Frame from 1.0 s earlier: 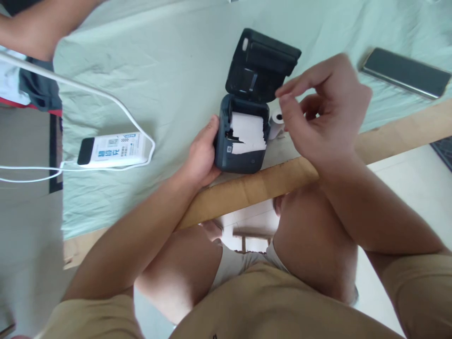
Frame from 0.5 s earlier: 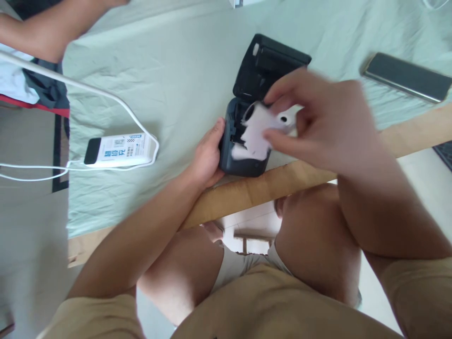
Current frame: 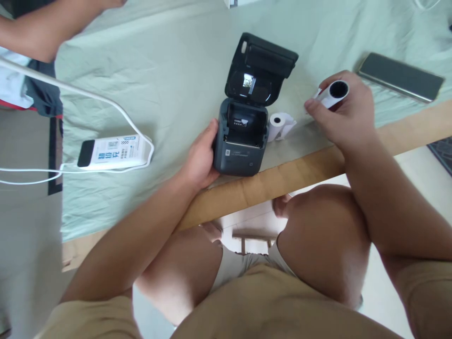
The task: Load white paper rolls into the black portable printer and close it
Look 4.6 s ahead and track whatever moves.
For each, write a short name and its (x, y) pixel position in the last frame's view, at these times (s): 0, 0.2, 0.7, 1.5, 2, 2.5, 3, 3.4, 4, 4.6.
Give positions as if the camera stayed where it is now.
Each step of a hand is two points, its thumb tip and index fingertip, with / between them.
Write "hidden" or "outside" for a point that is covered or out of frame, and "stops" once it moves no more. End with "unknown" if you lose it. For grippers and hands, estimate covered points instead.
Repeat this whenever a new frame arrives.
thin white paper roll with wide black core: (331, 97) (312, 103) (308, 106) stops
white paper roll with narrow core: (275, 126) (275, 126) (275, 126) (290, 112) (242, 127) (243, 134) (245, 135) (244, 135) (243, 133) (246, 139)
right hand: (301, 109)/(311, 97) (297, 119)/(305, 91) (303, 112)/(305, 89) (284, 122)/(277, 84) (255, 126)/(244, 132) (243, 145)/(240, 149) (264, 131)/(262, 119) (251, 145)/(252, 126) (249, 147)/(246, 152) (272, 127)/(270, 97)

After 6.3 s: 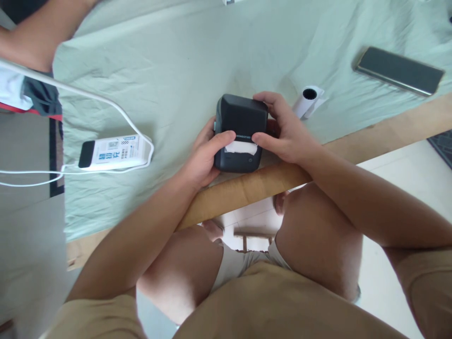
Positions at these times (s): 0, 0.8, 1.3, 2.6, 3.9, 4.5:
thin white paper roll with wide black core: (305, 103) (305, 103) (305, 103) hidden (305, 103) (269, 106)
white paper roll with narrow core: (241, 148) (241, 148) (241, 148) (307, 95) (275, 124) (275, 124)
left hand: (239, 128)/(233, 121) (212, 114)/(233, 120) (213, 114)/(231, 122) (215, 113)/(231, 125) (216, 110)/(230, 124) (213, 115)/(230, 123)
right hand: (249, 138)/(248, 100) (256, 130)/(248, 99) (251, 148)/(256, 98) (286, 117)/(284, 85) (286, 115)/(293, 90) (268, 121)/(266, 93)

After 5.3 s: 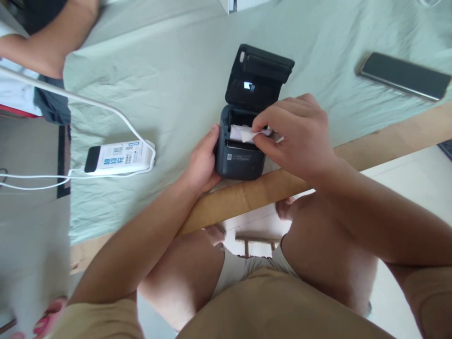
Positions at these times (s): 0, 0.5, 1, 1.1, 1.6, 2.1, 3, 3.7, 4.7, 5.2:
thin white paper roll with wide black core: (245, 134) (243, 136) (245, 138) (249, 154) (241, 153) (244, 156) (240, 156) (247, 133) (332, 89) (308, 107)
left hand: (220, 120)/(229, 132) (236, 126)/(238, 131) (247, 147)/(237, 124) (247, 147)/(237, 124) (238, 128)/(237, 127) (242, 123)/(239, 131) (240, 124)/(240, 130) (219, 115)/(232, 130) (216, 115)/(228, 133) (218, 114)/(228, 132)
right hand: (257, 128)/(251, 138) (240, 156)/(240, 155) (282, 114)/(280, 71) (277, 120)/(270, 100) (251, 136)/(245, 111) (253, 140)/(248, 116) (249, 150)/(249, 121) (271, 116)/(268, 108) (303, 103)/(296, 73) (290, 119)/(302, 96)

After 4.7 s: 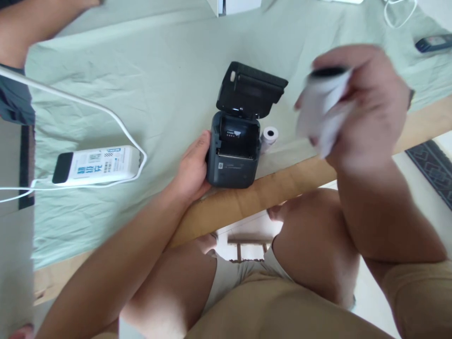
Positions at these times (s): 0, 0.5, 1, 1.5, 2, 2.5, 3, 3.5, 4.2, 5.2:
thin white paper roll with wide black core: (323, 104) (297, 115) (299, 112) stops
white paper roll with narrow core: (268, 138) (268, 138) (268, 136) (275, 131) (236, 132) (236, 147) (236, 149) (235, 165) stops
left hand: (207, 122)/(220, 140) (208, 120)/(219, 139) (209, 120)/(223, 137) (208, 121)/(221, 137) (230, 132)/(233, 135) (228, 136)/(228, 139) (240, 159)/(224, 134) (236, 149)/(226, 133) (224, 133)/(231, 134) (216, 123)/(222, 140)
right hand: (294, 114)/(287, 85) (280, 125)/(290, 103) (262, 147)/(254, 127) (270, 143)/(264, 116) (241, 137)/(237, 139) (237, 154)/(238, 164) (267, 125)/(274, 84) (243, 152)/(239, 112) (240, 154)/(238, 115) (247, 165)/(247, 115)

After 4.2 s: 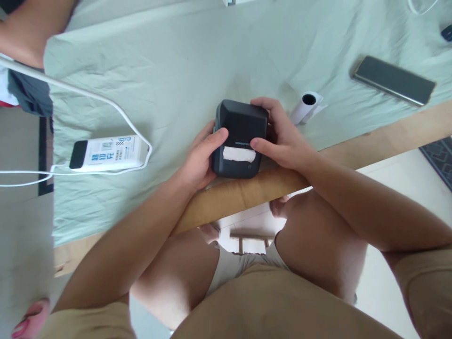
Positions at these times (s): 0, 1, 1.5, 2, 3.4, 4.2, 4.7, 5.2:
white paper roll with narrow core: (239, 153) (239, 153) (239, 153) (249, 139) (271, 126) stops
left hand: (230, 122)/(237, 124) (223, 113)/(227, 131) (219, 116)/(225, 131) (224, 115)/(228, 133) (231, 117)/(236, 131) (237, 122)/(236, 130) stops
right hand: (245, 145)/(245, 106) (252, 155)/(254, 105) (262, 110)/(273, 114) (252, 145)/(243, 114) (262, 140)/(258, 120) stops

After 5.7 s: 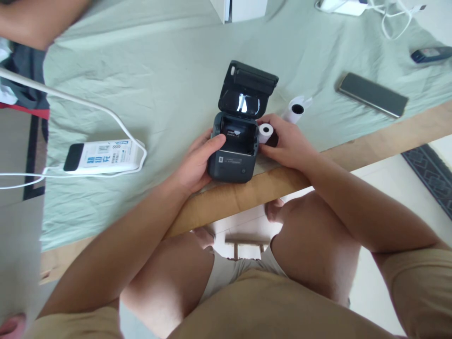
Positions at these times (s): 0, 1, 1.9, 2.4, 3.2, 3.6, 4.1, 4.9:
white paper roll with narrow core: (264, 133) (264, 133) (264, 133) (264, 133) (264, 133) (265, 132) (283, 114) (237, 142)
right hand: (256, 147)/(252, 129) (257, 147)/(251, 129) (256, 148)/(251, 129) (256, 148)/(251, 129) (258, 148)/(251, 129) (260, 146)/(253, 127) (270, 131)/(272, 101) (239, 145)/(241, 155)

